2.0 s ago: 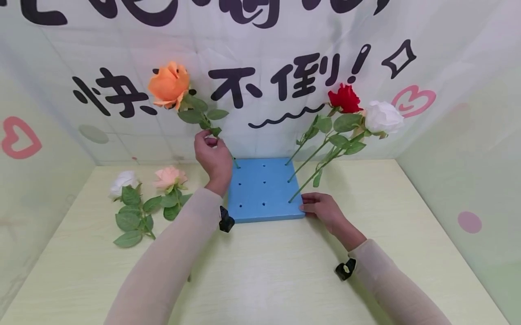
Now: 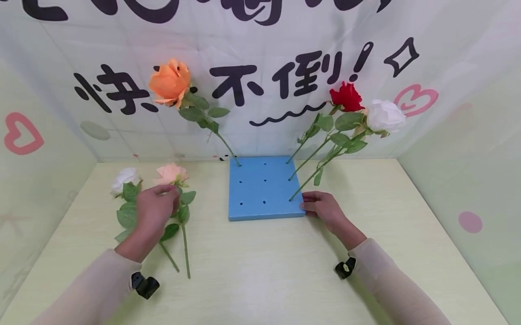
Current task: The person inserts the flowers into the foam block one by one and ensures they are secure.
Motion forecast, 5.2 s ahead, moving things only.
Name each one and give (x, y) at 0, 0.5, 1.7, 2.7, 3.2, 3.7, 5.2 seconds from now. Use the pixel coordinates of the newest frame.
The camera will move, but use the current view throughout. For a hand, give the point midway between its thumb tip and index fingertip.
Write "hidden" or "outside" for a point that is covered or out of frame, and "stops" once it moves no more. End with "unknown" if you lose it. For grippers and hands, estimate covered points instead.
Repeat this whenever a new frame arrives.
pale pink rose: (180, 209) (180, 209) (183, 208) (185, 201) (176, 179) (158, 157) (187, 141)
left hand: (169, 188) (171, 204) (177, 212) (178, 200) (174, 182) (167, 165) (195, 150)

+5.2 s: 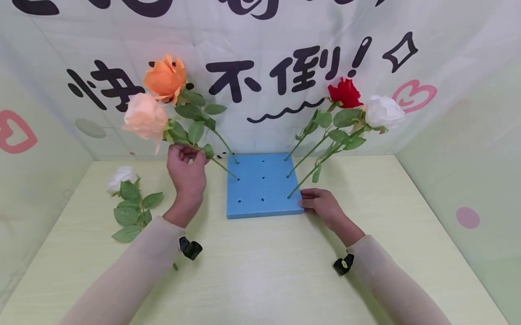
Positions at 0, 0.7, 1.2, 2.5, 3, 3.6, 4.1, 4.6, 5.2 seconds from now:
pale pink rose: (183, 139) (193, 138) (203, 134) (198, 137) stops
left hand: (192, 148) (201, 150) (208, 147) (200, 150) (189, 157) (145, 169) (123, 183) (119, 199) (135, 203)

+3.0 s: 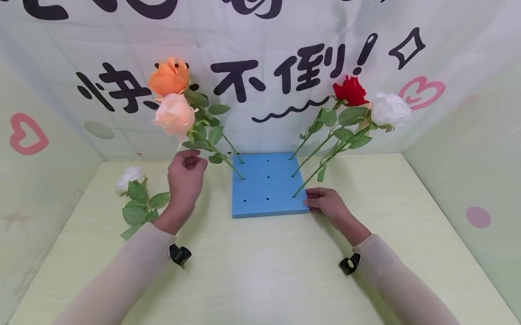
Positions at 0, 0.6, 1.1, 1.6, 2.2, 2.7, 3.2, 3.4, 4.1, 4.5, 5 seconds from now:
white rose: (148, 212) (148, 212) (148, 212) (148, 212) (152, 214) (153, 216) (159, 199) (161, 195) (159, 187) (153, 178) (173, 169)
left hand: (195, 157) (152, 169) (130, 183) (126, 198) (142, 203) (147, 201) (148, 183) (152, 179) (156, 174) (158, 170) (174, 155)

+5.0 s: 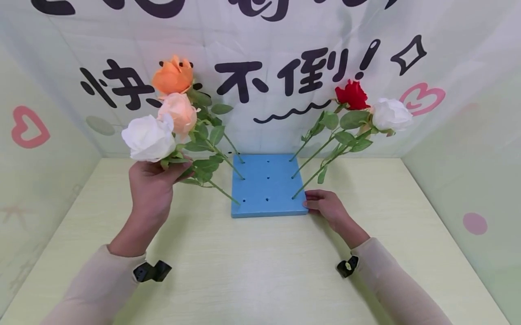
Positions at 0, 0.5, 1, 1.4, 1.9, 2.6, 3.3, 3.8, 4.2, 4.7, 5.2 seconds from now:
white rose: (184, 168) (202, 163) (203, 163) (205, 164) (211, 166) (228, 158) (235, 154) (228, 150) (220, 148) (215, 150) (209, 155)
left hand: (176, 154) (193, 150) (195, 151) (195, 154) (202, 157) (220, 147) (230, 147) (220, 140) (210, 137) (204, 139) (201, 145)

